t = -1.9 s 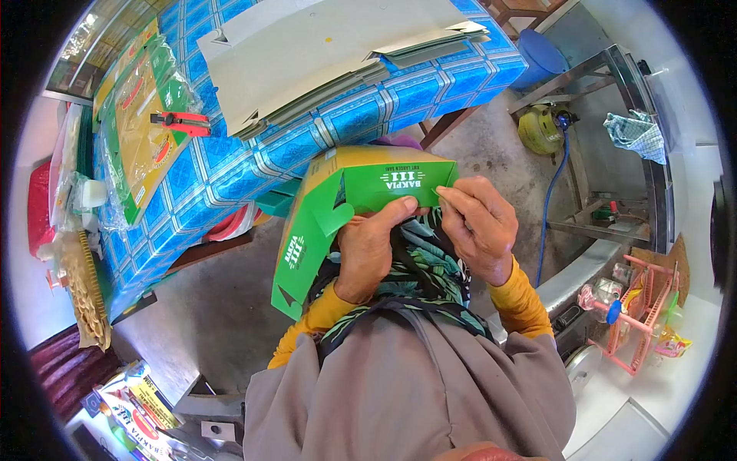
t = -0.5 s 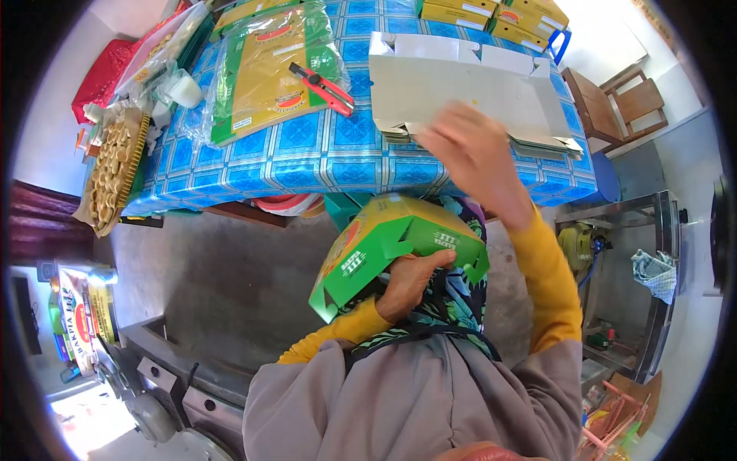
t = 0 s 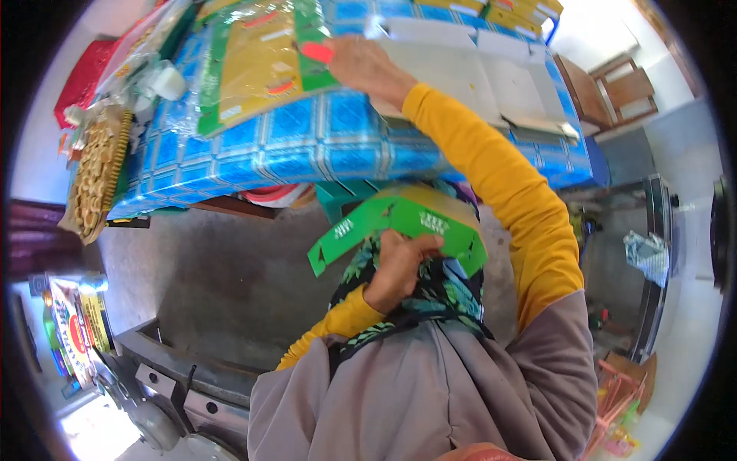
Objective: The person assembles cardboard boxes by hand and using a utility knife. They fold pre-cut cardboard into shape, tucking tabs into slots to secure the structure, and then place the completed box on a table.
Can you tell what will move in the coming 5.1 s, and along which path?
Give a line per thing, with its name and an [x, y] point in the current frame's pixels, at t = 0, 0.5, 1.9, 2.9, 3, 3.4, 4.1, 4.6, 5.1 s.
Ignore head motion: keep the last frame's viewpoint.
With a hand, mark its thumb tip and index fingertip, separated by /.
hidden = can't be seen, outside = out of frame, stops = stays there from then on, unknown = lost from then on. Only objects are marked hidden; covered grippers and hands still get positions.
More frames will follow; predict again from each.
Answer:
green and yellow cardboard box: [397, 219] [423, 221] [402, 214] [418, 223] [415, 228] [398, 241] [420, 218] [442, 206] [470, 237]
red utility knife: [318, 52] [514, 228] [401, 79] [349, 61] stops
left hand: [441, 235]/[436, 222] [454, 242]/[451, 228] [449, 233]/[449, 223] [474, 241]/[474, 223] [475, 244]/[475, 227] [461, 256]/[467, 238] [471, 244]/[471, 226] [463, 238]/[466, 215] [478, 274]/[491, 247]
right hand: [335, 64]/[330, 47] [521, 250]/[517, 217] [439, 102]/[405, 73] [493, 260]/[493, 238] [492, 260]/[493, 238] [481, 261]/[487, 239] [479, 264]/[497, 239] [465, 273]/[485, 247] [508, 263]/[504, 228]

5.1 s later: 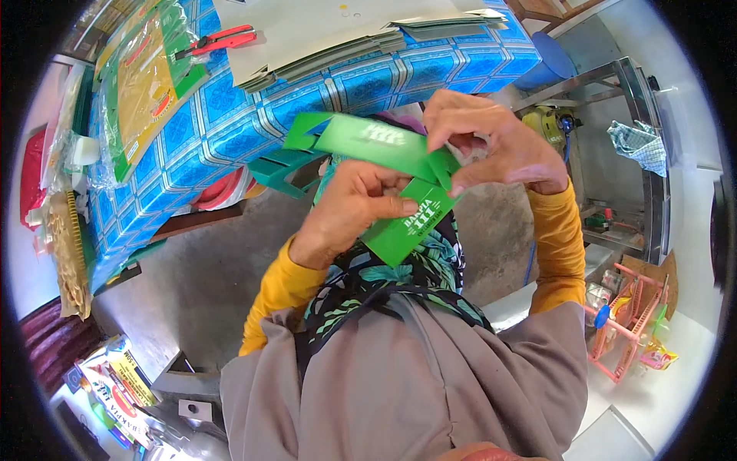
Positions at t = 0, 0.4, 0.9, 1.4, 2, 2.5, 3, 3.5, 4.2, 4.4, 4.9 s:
green and yellow cardboard box: [391, 173] [414, 203] [411, 205] [409, 209] [407, 208] [404, 202] [415, 213] [421, 210] [395, 212] stops
left hand: [416, 214]/[428, 176] [406, 213]/[418, 188] [407, 219]/[419, 192] [409, 227]/[422, 202] [400, 238]/[413, 218] [406, 234]/[408, 223] [395, 259]/[399, 258] [423, 209]/[434, 201] [421, 203]/[424, 200] stops
right hand: [452, 191]/[429, 150] [442, 210]/[450, 195] [433, 219]/[442, 208] [434, 244]/[438, 237] [429, 255]/[434, 248] [436, 246]/[433, 242] [430, 267]/[414, 261] [421, 255]/[416, 246] [448, 207]/[445, 195] [448, 208]/[443, 200] [440, 212]/[430, 202]

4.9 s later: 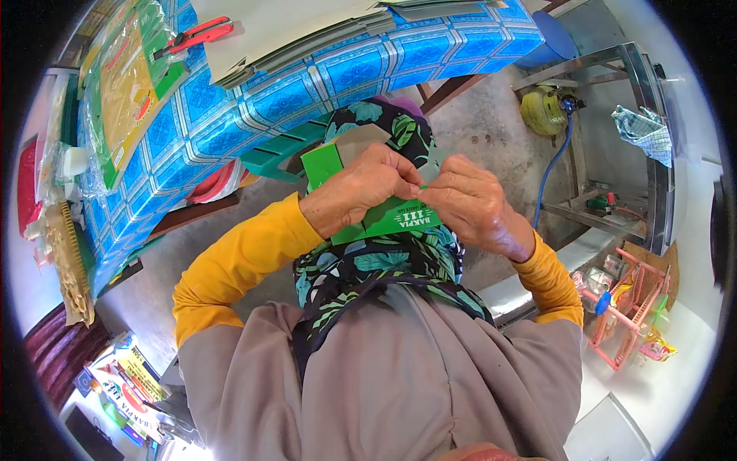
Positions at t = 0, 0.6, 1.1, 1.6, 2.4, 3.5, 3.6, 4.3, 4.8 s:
green and yellow cardboard box: [386, 205] [387, 200] [379, 172] [351, 163] [351, 192] [367, 169] [366, 168] [378, 161] [379, 162]
left hand: [413, 194]/[420, 190] [413, 247]/[417, 239] [409, 248]/[414, 224] [385, 180]/[390, 170] [409, 220]/[411, 211] [397, 216]/[392, 183] [400, 219]/[395, 183] [372, 163]/[374, 154] [396, 180]/[392, 162]
right hand: [437, 204]/[426, 194] [483, 152]/[471, 142] [474, 149]/[485, 110] [447, 221]/[434, 206] [422, 226]/[425, 211] [407, 197]/[402, 170] [412, 198]/[406, 174] [423, 190]/[421, 170] [426, 191]/[419, 169]

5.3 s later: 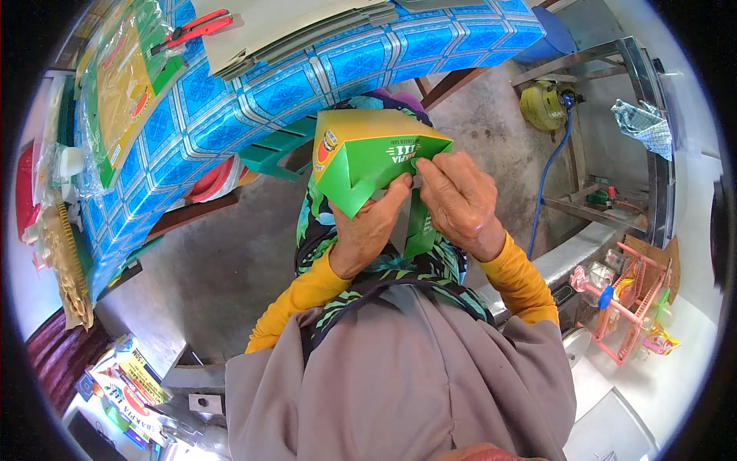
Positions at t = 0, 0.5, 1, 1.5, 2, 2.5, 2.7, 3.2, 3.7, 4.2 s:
green and yellow cardboard box: [378, 159] [370, 160] [373, 160] [393, 153] [390, 163] [375, 188] [364, 208] stops
left hand: [410, 183]/[404, 170] [403, 178]/[397, 159] [398, 175]/[398, 161] [408, 147]/[411, 138] [404, 147]/[406, 132] [379, 192]/[382, 186] [377, 217]/[371, 212] [393, 203]/[396, 203] [394, 199]/[397, 199] [391, 198]/[400, 197]
right hand: [427, 185]/[425, 161] [425, 183]/[421, 161] [421, 178]/[427, 146] [422, 172]/[424, 130] [409, 169]/[423, 129] [417, 157]/[422, 124] [407, 170]/[401, 151] [421, 183]/[418, 169] [415, 196]/[406, 189] [411, 199]/[402, 188]

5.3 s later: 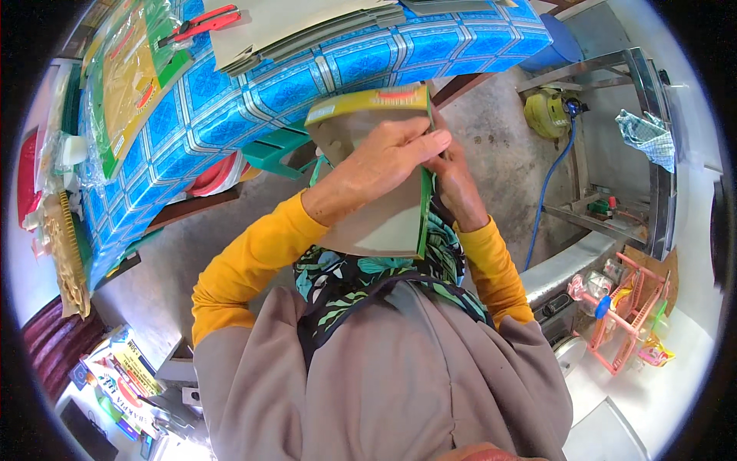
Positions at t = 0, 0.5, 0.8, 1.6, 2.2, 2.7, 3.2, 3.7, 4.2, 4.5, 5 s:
green and yellow cardboard box: [374, 171] [368, 179] [373, 200] [382, 208] [385, 213] [379, 194] [375, 146] [352, 155] stops
left hand: [439, 142]/[438, 154] [319, 182]/[311, 166] [309, 183]/[313, 173] [339, 204]/[334, 186] [351, 231]/[339, 191] [335, 195]/[331, 178] outside outside outside outside outside
right hand: [412, 161]/[423, 108] [418, 188]/[402, 144] [416, 168]/[415, 162] [382, 227]/[349, 191] [412, 244]/[378, 233] [420, 231]/[400, 177] [409, 157]/[404, 134] [388, 159]/[384, 147] stops

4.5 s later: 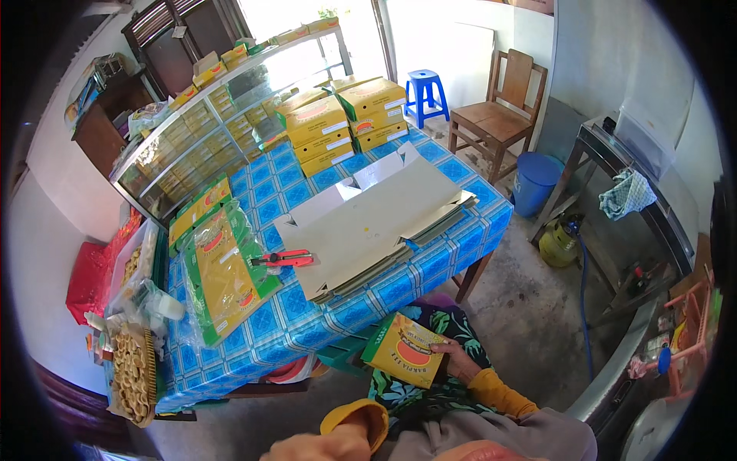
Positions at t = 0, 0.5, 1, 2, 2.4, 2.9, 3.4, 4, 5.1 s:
green and yellow cardboard box: [405, 349] [407, 349] [413, 347] [413, 349] [416, 349] [475, 297] [337, 195] [302, 189] [302, 189]
flat pre-cut cardboard sheet: [371, 225] [371, 225] [371, 225] [371, 225] [371, 225] [371, 225] [371, 225] [371, 225] [362, 244]
left hand: outside outside outside outside outside outside/[426, 455] [375, 432]/[393, 424] [348, 364]/[360, 360] [299, 297]/[281, 286]
right hand: [432, 348]/[426, 340] [432, 346]/[425, 339] [437, 345]/[429, 338] [439, 346]/[429, 338] [441, 345]/[431, 337] [504, 296]/[488, 278] [375, 173]/[371, 166] [314, 153]/[321, 153] [436, 208]/[429, 196]

